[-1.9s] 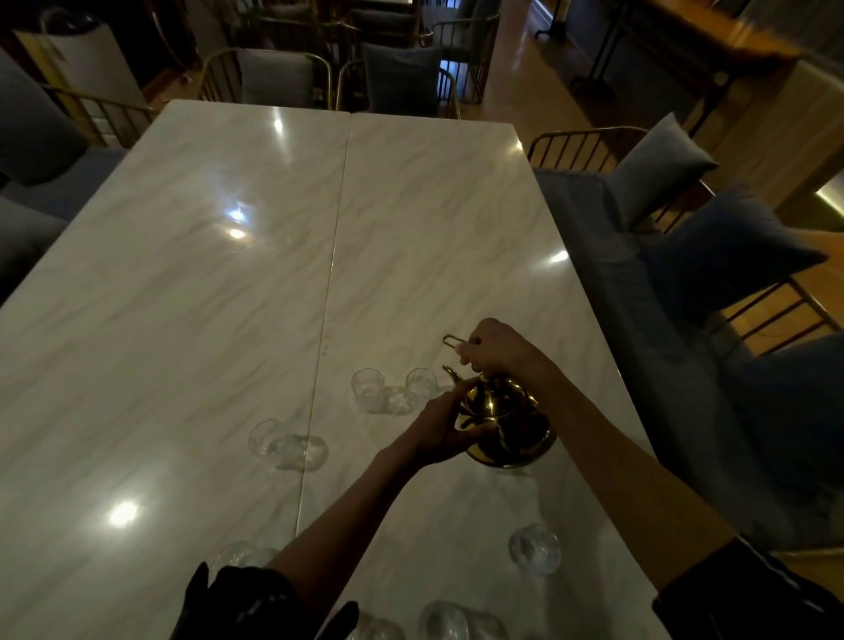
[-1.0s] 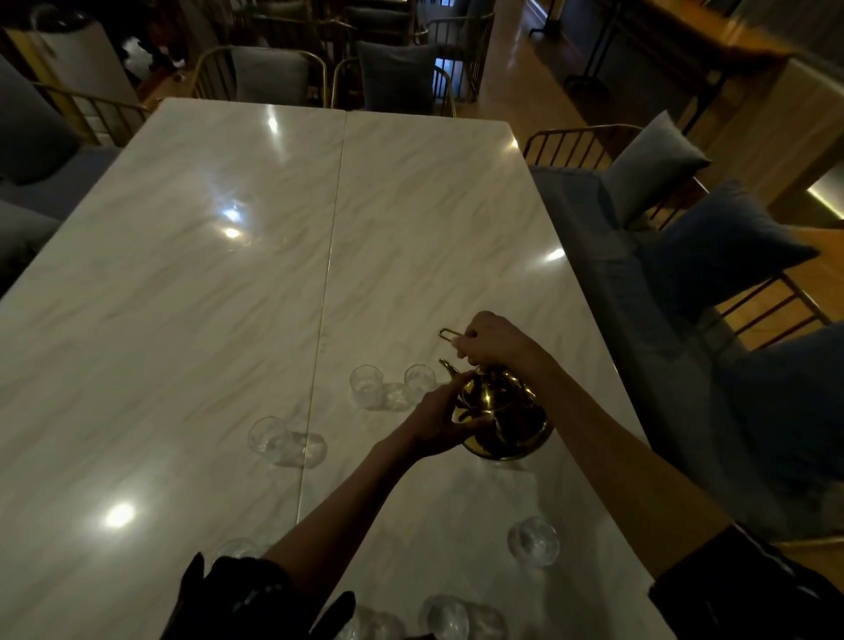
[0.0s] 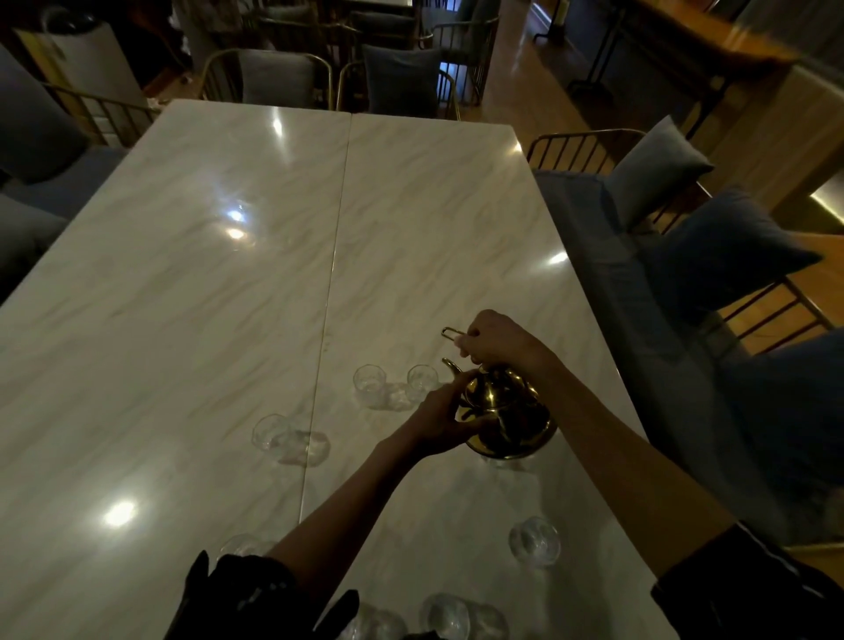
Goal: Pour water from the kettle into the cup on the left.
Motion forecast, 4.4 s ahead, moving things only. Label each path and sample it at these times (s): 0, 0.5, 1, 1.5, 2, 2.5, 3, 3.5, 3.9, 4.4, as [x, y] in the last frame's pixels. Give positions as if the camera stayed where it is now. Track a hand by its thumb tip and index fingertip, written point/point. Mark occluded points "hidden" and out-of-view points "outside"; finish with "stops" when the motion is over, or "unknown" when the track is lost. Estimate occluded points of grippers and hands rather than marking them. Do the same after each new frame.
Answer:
gold metal kettle: [504, 410] [505, 411] [506, 411] [505, 410] [504, 413] [496, 418] [461, 418] [425, 410] [426, 409] [432, 408]
left hand: [490, 416]/[483, 367] [493, 417]/[486, 367] [493, 417]/[485, 368] [490, 417]/[484, 368] [491, 418]/[483, 369] [481, 422]/[478, 377] [450, 424]/[445, 379] [415, 415]/[406, 371] [415, 414]/[410, 370] [421, 411]/[414, 367]
right hand: [456, 338]/[465, 352] [457, 337]/[466, 350] [460, 336]/[465, 348] [457, 337]/[466, 346] [458, 339]/[465, 353] [460, 349]/[466, 368] [427, 351]/[435, 371] [384, 344]/[390, 361] [383, 346]/[388, 359] [386, 341]/[394, 355]

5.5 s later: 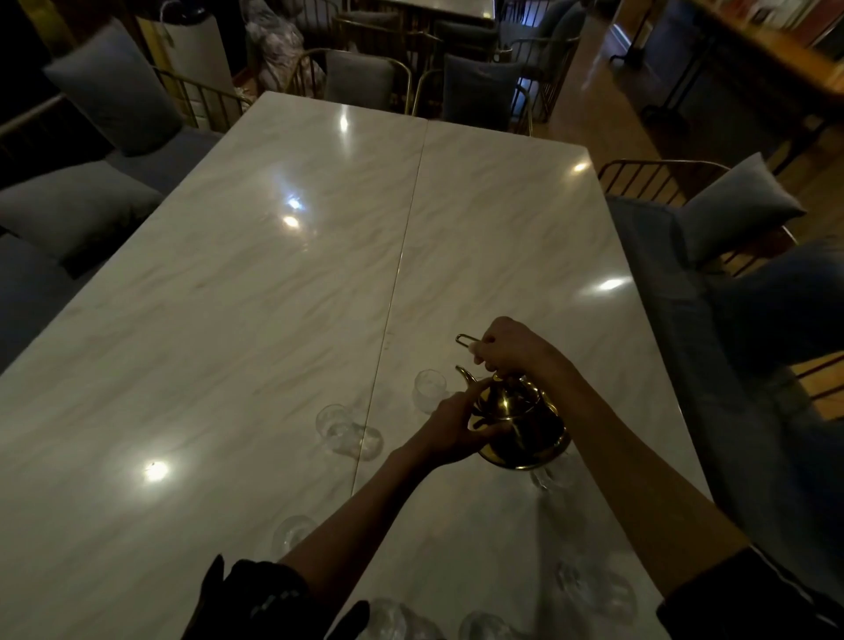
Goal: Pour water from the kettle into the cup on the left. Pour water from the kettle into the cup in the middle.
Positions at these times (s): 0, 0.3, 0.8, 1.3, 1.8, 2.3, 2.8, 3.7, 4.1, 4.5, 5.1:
gold metal kettle: [518, 420] [519, 419] [517, 418] [517, 420] [518, 420] [519, 419] [519, 421] [517, 420] [510, 424] [501, 428] [446, 461]
left hand: [512, 425]/[498, 377] [510, 424]/[498, 376] [507, 424]/[494, 375] [508, 425]/[495, 375] [508, 425]/[497, 377] [510, 426]/[497, 375] [507, 425]/[496, 376] [509, 424]/[498, 376] [498, 427]/[490, 380] [486, 433]/[484, 388] [438, 475]/[424, 421]
right hand: [472, 345]/[480, 358] [473, 345]/[480, 358] [471, 345]/[478, 359] [470, 345]/[477, 356] [474, 346]/[480, 355] [473, 346]/[479, 358] [471, 345]/[478, 361] [472, 346]/[480, 359] [472, 351]/[477, 367] [466, 356]/[472, 374] [411, 401]/[414, 415]

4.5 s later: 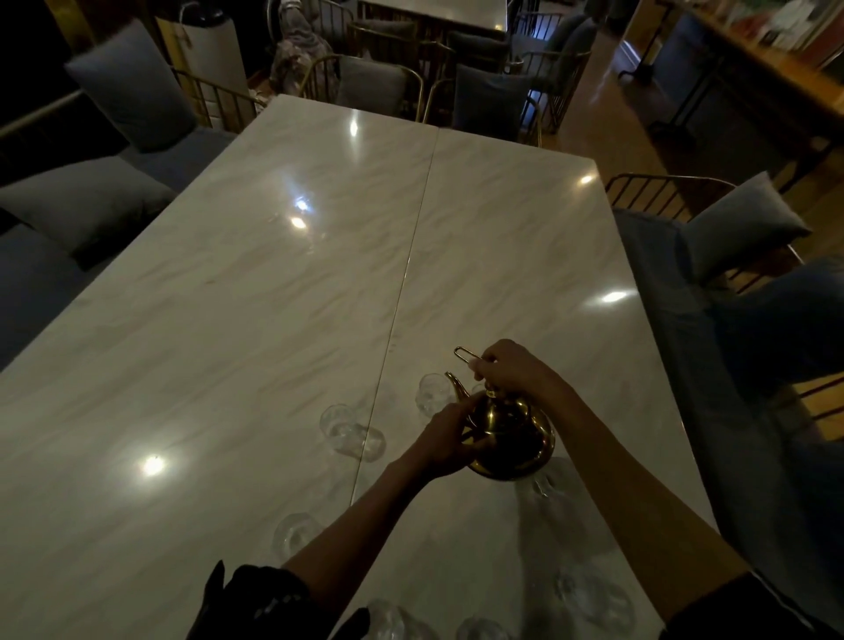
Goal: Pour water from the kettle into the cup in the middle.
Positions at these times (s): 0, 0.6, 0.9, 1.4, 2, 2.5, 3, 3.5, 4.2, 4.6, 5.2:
gold metal kettle: [506, 433] [451, 463] [413, 462] [397, 453] [402, 451] [406, 452] [406, 459] [406, 462] [410, 460] [410, 459] [412, 453]
left hand: [491, 437]/[490, 392] [442, 477]/[430, 423] [403, 474]/[390, 422] [385, 459]/[372, 411] [394, 458]/[378, 409] [400, 460]/[379, 411] [398, 467]/[378, 419] [399, 471]/[376, 420] [402, 470]/[379, 417] [403, 469]/[381, 418] [405, 463]/[383, 413]
right hand: [474, 360]/[479, 378] [418, 402]/[421, 416] [370, 399]/[380, 413] [340, 391]/[352, 401] [342, 389]/[356, 394] [343, 390]/[358, 400] [338, 400]/[355, 408] [341, 404]/[356, 413] [343, 402]/[358, 409] [345, 402]/[360, 410] [347, 395]/[362, 404]

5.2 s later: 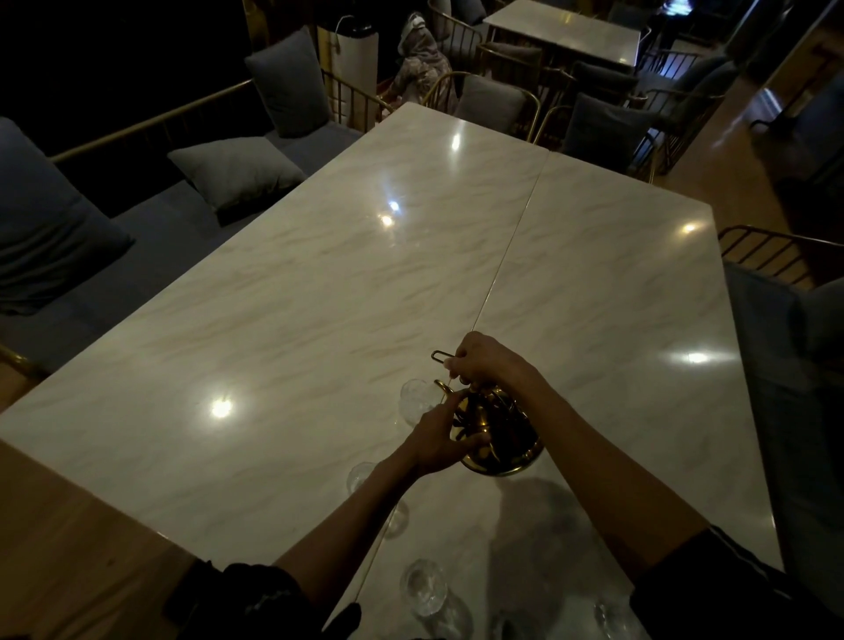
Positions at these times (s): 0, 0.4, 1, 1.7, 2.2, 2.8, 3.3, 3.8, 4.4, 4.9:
gold metal kettle: [496, 428] [497, 428] [496, 429] [493, 428] [493, 431] [496, 447] [491, 496] [473, 524] [479, 521] [487, 523]
left hand: [489, 434]/[474, 387] [491, 434]/[475, 386] [490, 436]/[474, 388] [489, 435]/[470, 386] [484, 436]/[469, 390] [484, 452]/[479, 409] [486, 505]/[467, 452] [463, 534]/[438, 484] [471, 535]/[438, 477] [479, 537]/[447, 478]
right hand: [449, 362]/[458, 375] [449, 361]/[458, 374] [449, 362]/[457, 374] [445, 360]/[453, 375] [444, 364]/[453, 377] [458, 382]/[466, 397] [435, 438]/[443, 450] [403, 475]/[411, 483] [399, 470]/[412, 477] [406, 471]/[418, 476]

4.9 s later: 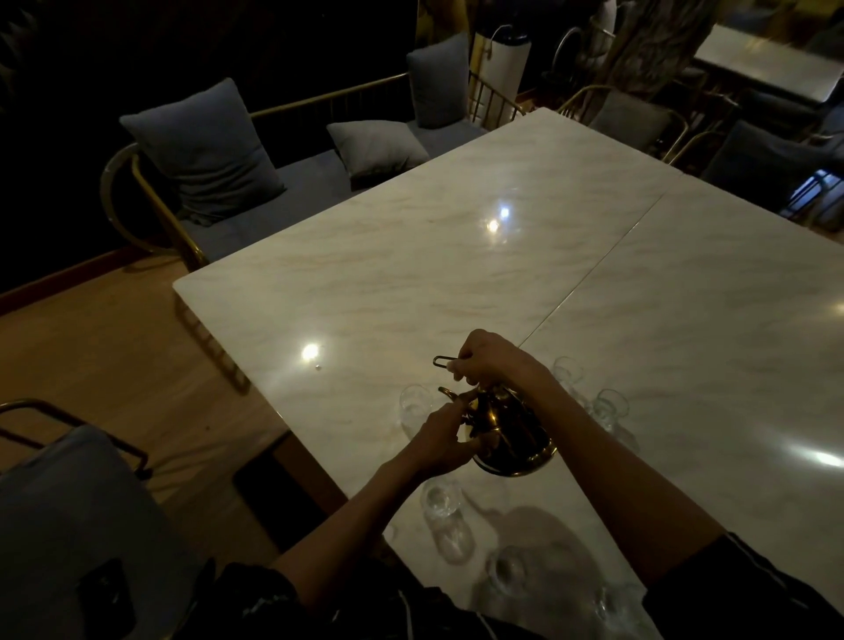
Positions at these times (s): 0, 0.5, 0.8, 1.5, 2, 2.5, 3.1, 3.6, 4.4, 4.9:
gold metal kettle: [508, 429] [505, 429] [502, 428] [497, 423] stops
left hand: [498, 436]/[484, 388] [493, 437]/[480, 386] [490, 437]/[476, 387] [482, 431]/[471, 382] [482, 429]/[470, 383] [480, 427]/[467, 381] [483, 423]/[470, 379] [482, 422]/[471, 380] [489, 418]/[479, 379] [482, 420]/[473, 382]
right hand: [452, 366]/[460, 377] [447, 366]/[457, 376] [443, 366]/[453, 376] [438, 362]/[448, 372] stops

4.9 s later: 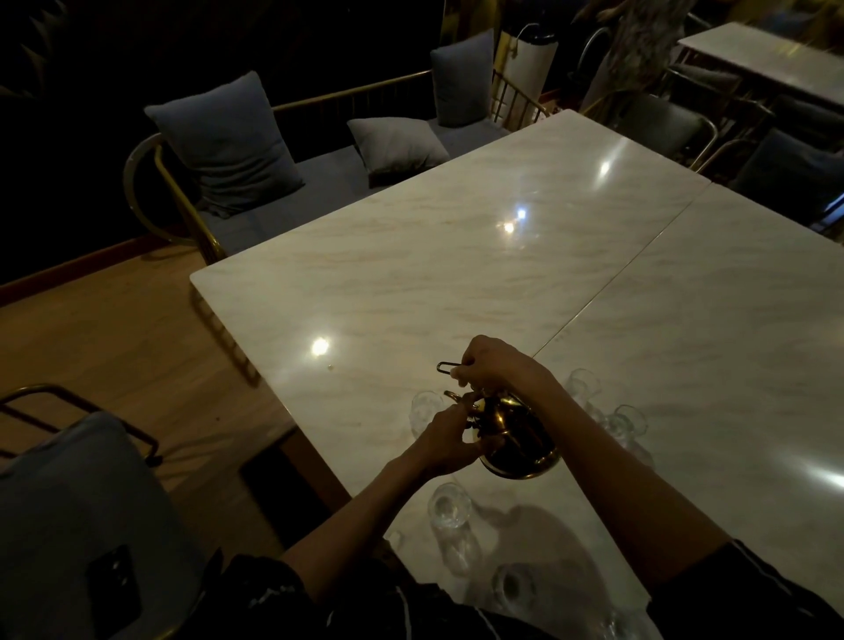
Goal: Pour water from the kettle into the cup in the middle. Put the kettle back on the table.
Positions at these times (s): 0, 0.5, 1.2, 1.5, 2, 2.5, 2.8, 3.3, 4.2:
gold metal kettle: [512, 433] [506, 437] [512, 457] [531, 451] [580, 459] [548, 470] [545, 468] [545, 453] [559, 468]
left hand: [499, 436]/[490, 395] [492, 442]/[484, 395] [497, 456]/[491, 414] [526, 459]/[515, 406] [576, 470]/[593, 413] [537, 480]/[560, 452] [522, 476]/[547, 458] [523, 476]/[554, 451] [545, 506]/[557, 463]
right hand: [455, 371]/[465, 382] [454, 373]/[462, 385] [478, 392]/[483, 407] [513, 379]/[514, 399] [594, 403]/[581, 415] [572, 449]/[564, 445] [560, 452]/[554, 448] [563, 441]/[556, 444] [576, 445]/[576, 461]

